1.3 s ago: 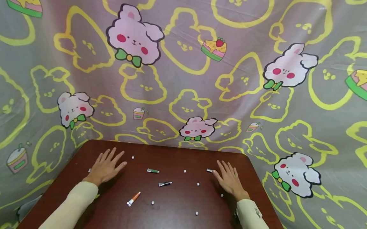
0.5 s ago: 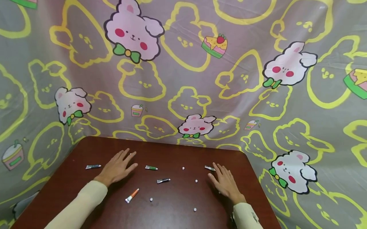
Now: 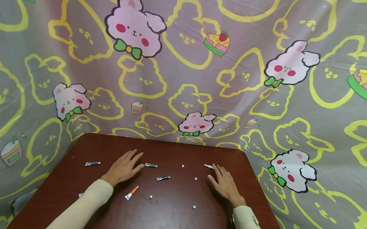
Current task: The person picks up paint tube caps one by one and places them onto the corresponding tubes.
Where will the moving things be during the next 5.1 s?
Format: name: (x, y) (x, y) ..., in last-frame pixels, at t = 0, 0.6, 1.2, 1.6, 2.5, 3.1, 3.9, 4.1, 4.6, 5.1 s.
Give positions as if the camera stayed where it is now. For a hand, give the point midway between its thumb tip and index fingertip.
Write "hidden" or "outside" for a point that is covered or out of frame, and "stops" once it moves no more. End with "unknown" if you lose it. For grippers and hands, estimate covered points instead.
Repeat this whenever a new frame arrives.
black paint tube: (163, 178) (163, 178) (163, 178) (163, 178) (163, 178) (164, 176) (166, 177) (167, 177) (171, 178) (177, 182)
small white tube cap: (219, 189) (219, 189) (219, 189) (219, 189) (219, 189) (217, 189) hidden hidden hidden (202, 189)
right hand: (211, 171) (211, 175) (213, 180) (214, 184) (215, 189) (215, 189) (216, 189) (214, 188) (207, 189) (202, 190)

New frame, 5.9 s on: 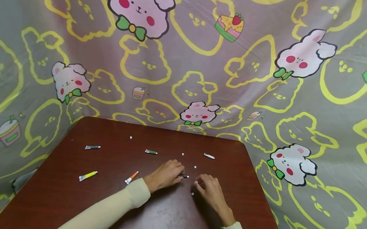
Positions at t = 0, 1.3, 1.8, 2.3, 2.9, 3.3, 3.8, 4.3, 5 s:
black paint tube: (184, 176) (186, 183) (186, 183) (187, 183) (187, 182) (187, 182) (187, 183) (188, 182) (191, 182)
left hand: (182, 177) (183, 184) (184, 184) (186, 185) (186, 184) (187, 184) (186, 184) (188, 184) (190, 183)

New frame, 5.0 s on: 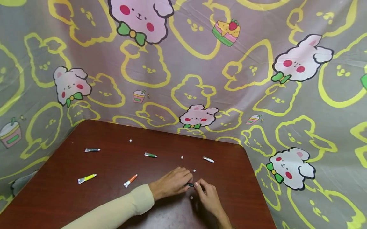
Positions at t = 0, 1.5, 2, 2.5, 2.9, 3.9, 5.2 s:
black paint tube: (190, 184) (184, 185) (183, 185) stops
left hand: (189, 186) (181, 184) (180, 185) (182, 183) (182, 180) (188, 169) (191, 163)
right hand: (194, 187) (199, 177) (201, 176) (200, 175) (201, 174) (198, 172) (194, 172)

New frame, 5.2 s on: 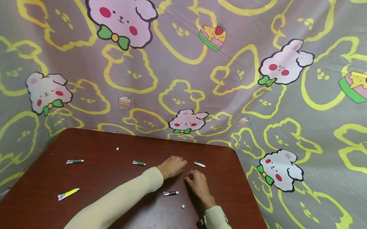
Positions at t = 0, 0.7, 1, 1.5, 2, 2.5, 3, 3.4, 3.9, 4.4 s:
left hand: (182, 169) (186, 166) (188, 165) (193, 165) (195, 164) (195, 164) (197, 164) (199, 164) (200, 163) (196, 163)
right hand: (185, 178) (194, 179) (196, 181) (199, 182) (200, 183) (201, 182) (201, 184) (202, 187) (201, 188) (198, 188)

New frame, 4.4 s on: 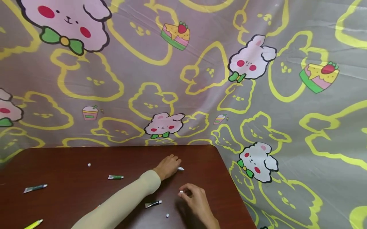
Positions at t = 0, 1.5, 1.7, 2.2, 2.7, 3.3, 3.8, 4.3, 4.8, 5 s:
white paint tube: (180, 169) (161, 181) (160, 184) (158, 194) (158, 201) (157, 206) (154, 212) (150, 213) (148, 218) (147, 217)
small white tube cap: (181, 191) (175, 194) (174, 195) (170, 200) (167, 205) (164, 207) (160, 212) (157, 214) (153, 216) (153, 215)
left hand: (177, 166) (158, 180) (156, 183) (153, 193) (153, 200) (153, 205) (150, 212) (149, 214) (147, 218) (146, 219)
right hand: (179, 194) (173, 195) (172, 197) (169, 202) (165, 207) (162, 209) (158, 214) (155, 213) (153, 216) (153, 218)

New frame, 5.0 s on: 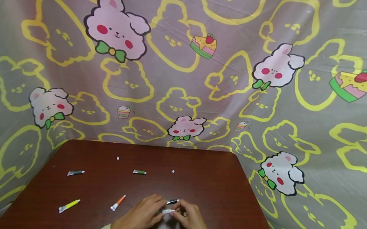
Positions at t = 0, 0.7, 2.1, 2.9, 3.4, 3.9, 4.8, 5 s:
white paint tube: (167, 211) (165, 211) (157, 204) (149, 196) (148, 197) (147, 197) stops
small white tube cap: (173, 211) (171, 210) (162, 204) (154, 194) stops
left hand: (165, 212) (163, 213) (154, 207) (146, 199) (144, 200) (143, 200) (127, 198) (124, 199)
right hand: (172, 213) (168, 209) (171, 210) (182, 214) (186, 213) (187, 215) (183, 213) (182, 213)

